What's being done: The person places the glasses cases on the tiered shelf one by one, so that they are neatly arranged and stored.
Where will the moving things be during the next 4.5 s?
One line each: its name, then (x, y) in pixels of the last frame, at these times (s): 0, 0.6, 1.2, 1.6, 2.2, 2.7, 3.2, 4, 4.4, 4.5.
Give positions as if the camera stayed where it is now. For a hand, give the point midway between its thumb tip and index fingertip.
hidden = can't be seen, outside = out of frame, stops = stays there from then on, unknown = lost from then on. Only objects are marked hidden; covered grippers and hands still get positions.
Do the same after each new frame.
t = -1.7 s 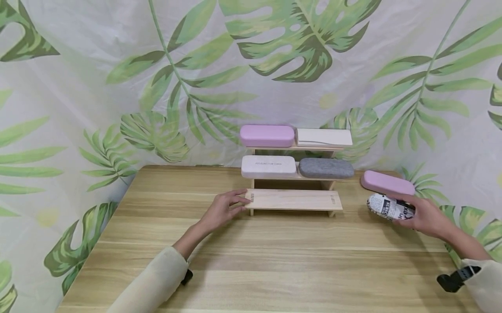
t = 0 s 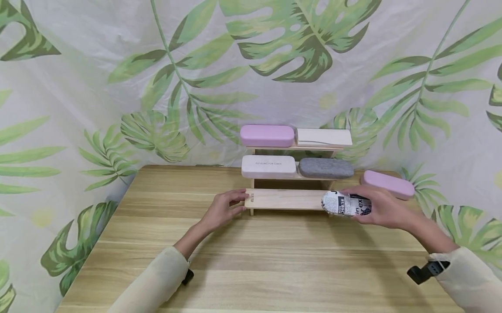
newspaper-print glasses case: (351, 205) (332, 202) (318, 201) (309, 200) (300, 200) (291, 200) (284, 199) (279, 198) (275, 199) (274, 199)
right hand: (336, 204) (317, 201) (302, 199) (294, 199) (284, 200) (277, 200) (271, 198) (265, 197) (262, 198) (261, 198)

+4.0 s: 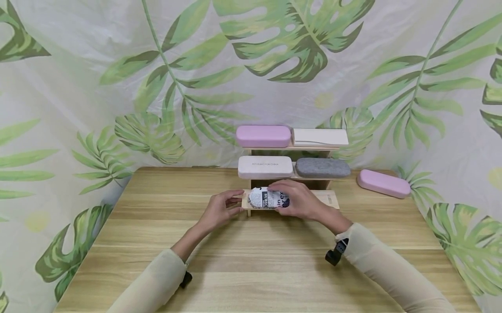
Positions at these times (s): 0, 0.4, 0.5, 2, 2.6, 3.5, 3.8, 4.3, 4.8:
right hand: (262, 198) (258, 199) (258, 199) (257, 198) (256, 198) (254, 197) (254, 197) (262, 198) (281, 197)

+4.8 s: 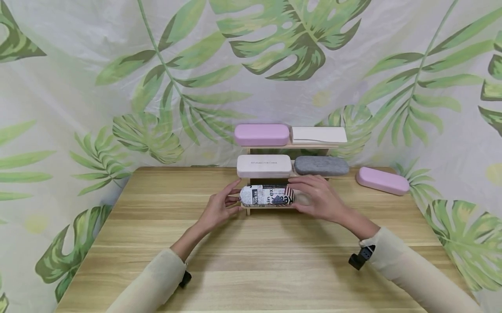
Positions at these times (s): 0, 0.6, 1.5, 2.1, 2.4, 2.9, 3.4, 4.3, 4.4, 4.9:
right hand: (280, 195) (300, 193) (336, 177) (358, 173) (361, 173) (363, 177) (363, 178) (362, 179) (362, 180) (364, 185)

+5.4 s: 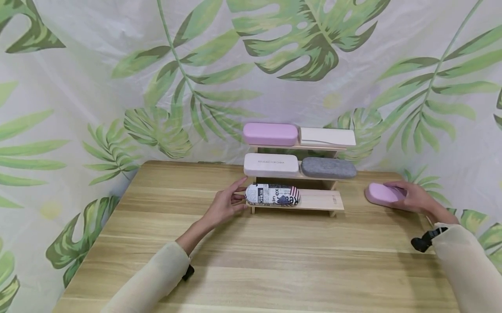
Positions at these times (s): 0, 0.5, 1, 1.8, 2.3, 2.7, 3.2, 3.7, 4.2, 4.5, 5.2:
pink glasses case: (390, 197) (390, 201) (389, 202) (387, 201) (381, 201) (375, 202) (366, 203) (358, 202) (350, 200) (345, 199) (338, 198)
right hand: (374, 194) (375, 198) (375, 200) (372, 199) (366, 200) (360, 201) (353, 201) (344, 201) (335, 198) (332, 198) (324, 198)

